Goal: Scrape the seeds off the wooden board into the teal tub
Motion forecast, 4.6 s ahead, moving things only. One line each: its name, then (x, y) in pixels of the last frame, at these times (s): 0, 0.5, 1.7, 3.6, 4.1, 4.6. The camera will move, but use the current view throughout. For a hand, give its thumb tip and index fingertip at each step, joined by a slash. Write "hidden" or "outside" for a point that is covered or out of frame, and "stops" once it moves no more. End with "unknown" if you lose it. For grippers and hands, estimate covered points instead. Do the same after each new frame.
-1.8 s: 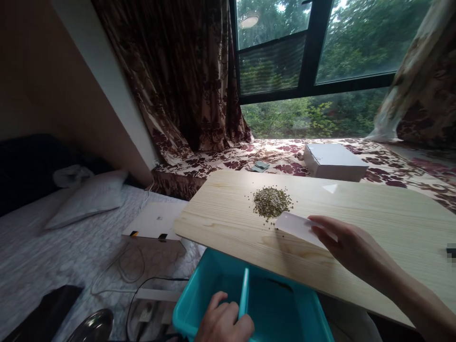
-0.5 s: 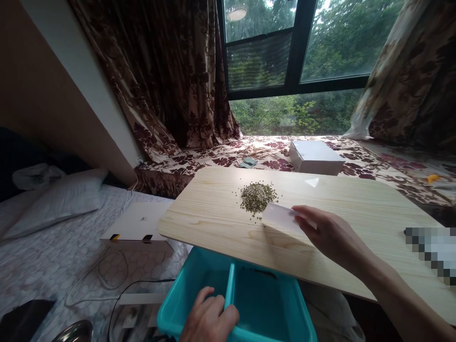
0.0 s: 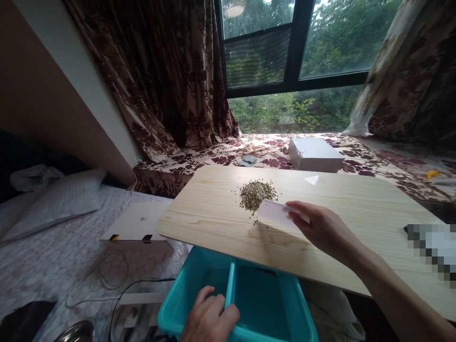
translucent white plastic scraper: (281, 218) (292, 228) (279, 220) (277, 212) (275, 214) (274, 217)
left hand: (238, 326)/(231, 325) (230, 325)/(229, 324) (223, 323)/(225, 320) unknown
right hand: (293, 211)/(284, 206) (307, 223)/(297, 218) (295, 216)/(285, 211) (288, 208)/(279, 204) (285, 210)/(277, 206) (284, 212)/(275, 208)

